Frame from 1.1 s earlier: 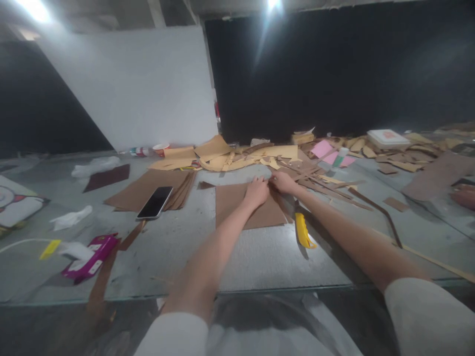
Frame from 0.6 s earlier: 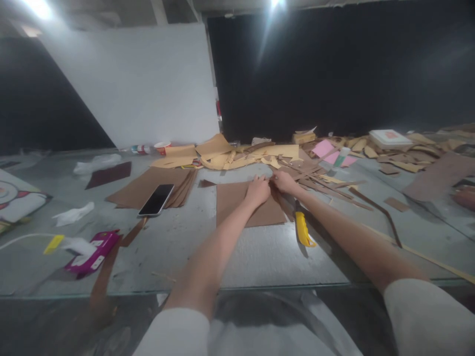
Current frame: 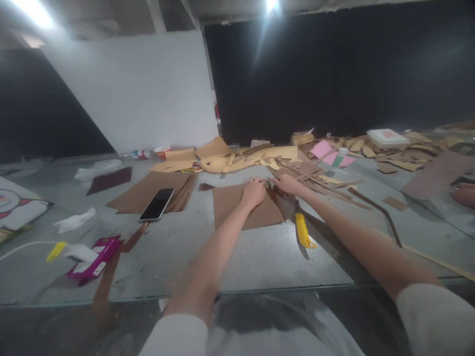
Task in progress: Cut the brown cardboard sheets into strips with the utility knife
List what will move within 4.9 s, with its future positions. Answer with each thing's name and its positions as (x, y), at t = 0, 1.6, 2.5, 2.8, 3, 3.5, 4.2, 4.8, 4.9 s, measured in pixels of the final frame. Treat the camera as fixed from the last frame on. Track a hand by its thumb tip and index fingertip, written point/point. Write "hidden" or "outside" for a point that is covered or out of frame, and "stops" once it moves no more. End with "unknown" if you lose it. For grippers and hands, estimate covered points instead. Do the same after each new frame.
stack of brown cardboard sheets: (247, 207) (247, 207) (248, 189) (245, 178) (247, 172) (246, 177) stops
brown cardboard strip: (285, 201) (292, 169) hidden hidden hidden hidden hidden hidden hidden
left hand: (263, 187)/(266, 185) (262, 187)/(266, 182) (221, 174)/(213, 166) unknown
right hand: (270, 180)/(276, 191) (292, 171)/(293, 174) (271, 180)/(276, 187) (274, 175)/(273, 179) (277, 172)/(273, 174) (273, 176)/(267, 173) (274, 176)/(268, 179) (272, 178)/(273, 183) (271, 178)/(273, 184)

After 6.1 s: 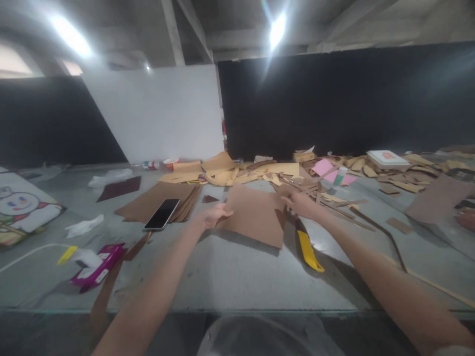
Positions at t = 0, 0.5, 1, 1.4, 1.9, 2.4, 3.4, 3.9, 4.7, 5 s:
stack of brown cardboard sheets: (254, 216) (251, 234) stops
yellow utility knife: (307, 246) (314, 254) (327, 245) (326, 241) (315, 238) (276, 210) (272, 211) stops
right hand: (279, 196)/(288, 201) (302, 275)/(307, 261) (328, 259)/(325, 254) (332, 256)/(324, 239) (322, 253)/(316, 237) (279, 215)/(277, 207) (276, 219)/(274, 211) (275, 221)/(274, 210) (274, 222)/(271, 207) (274, 224)/(271, 206)

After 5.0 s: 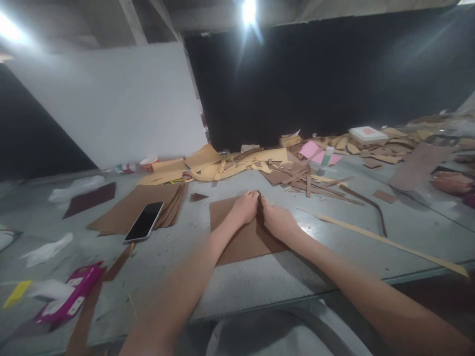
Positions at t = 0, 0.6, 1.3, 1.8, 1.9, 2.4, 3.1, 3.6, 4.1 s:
yellow utility knife: (260, 202) (261, 203) (266, 210) (269, 220) (270, 222) (279, 237) (289, 262) (298, 275) (316, 217)
right hand: (269, 214)/(263, 196) (270, 215)/(263, 197) (274, 225)/(268, 207) (279, 237)/(272, 215) (281, 240)/(273, 218) (293, 266)/(278, 230) (314, 311)/(288, 257) (328, 338)/(300, 278) (334, 231)/(315, 210)

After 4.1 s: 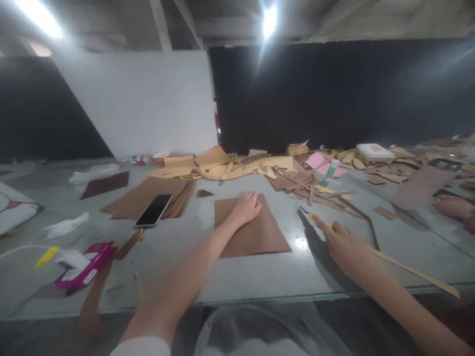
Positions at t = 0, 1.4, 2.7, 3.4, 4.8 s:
yellow utility knife: (315, 223) (312, 213) (309, 210) (270, 212) (268, 213)
brown cardboard strip: hidden (276, 220) (296, 186) stops
long tan strip: (379, 253) (379, 253) hidden (362, 264) (360, 263)
left hand: (256, 202)/(260, 196) (265, 206)/(265, 195) stops
right hand: (332, 239)/(315, 217) (265, 217)/(280, 227) (309, 213)/(306, 204) (277, 227)/(272, 211) (276, 227)/(272, 211)

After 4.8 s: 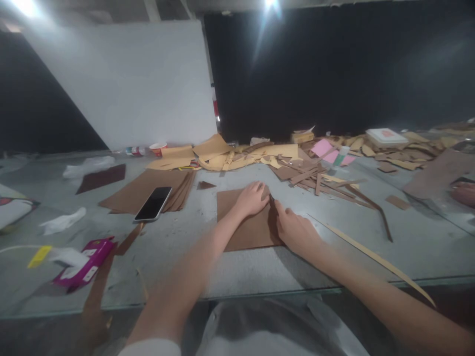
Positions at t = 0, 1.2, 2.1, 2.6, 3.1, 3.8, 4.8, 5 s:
yellow utility knife: (274, 205) (269, 197) (269, 197) (268, 197) (268, 198) (272, 204) (282, 227) (284, 231)
right hand: (281, 218)/(277, 202) (275, 208)/(272, 190) (275, 209)/(272, 191) (273, 207)/(271, 189) (274, 208)/(270, 191) (280, 218)/(274, 199) (292, 247)/(283, 221) (294, 255)/(284, 225)

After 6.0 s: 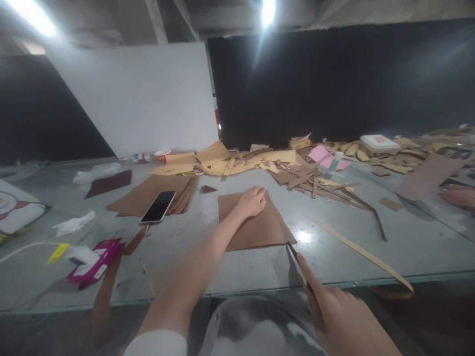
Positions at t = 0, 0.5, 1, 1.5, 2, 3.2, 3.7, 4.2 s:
stack of brown cardboard sheets: (252, 219) (252, 219) (252, 219) (252, 219) (252, 219) (249, 218) (249, 217) (256, 197)
yellow utility knife: (298, 263) (311, 220) (320, 204) stops
brown cardboard strip: (281, 217) (281, 217) (280, 214) (282, 203) (281, 190) (283, 180) hidden hidden
long tan strip: (364, 252) (360, 245) (356, 239) (360, 242) hidden hidden hidden hidden
left hand: (263, 197)/(265, 189) (263, 197)/(265, 189) (263, 197)/(265, 190) (264, 197)/(265, 189) (263, 198)/(265, 190) (259, 194)/(261, 183) (247, 184)/(251, 179) (231, 175)/(221, 167)
right hand: (311, 303)/(298, 256) (321, 231)/(309, 214) (281, 222)/(289, 223) (296, 209)/(291, 206) (273, 196)/(270, 194) (266, 183)/(269, 184) (263, 202)/(270, 205) (268, 190)/(267, 192)

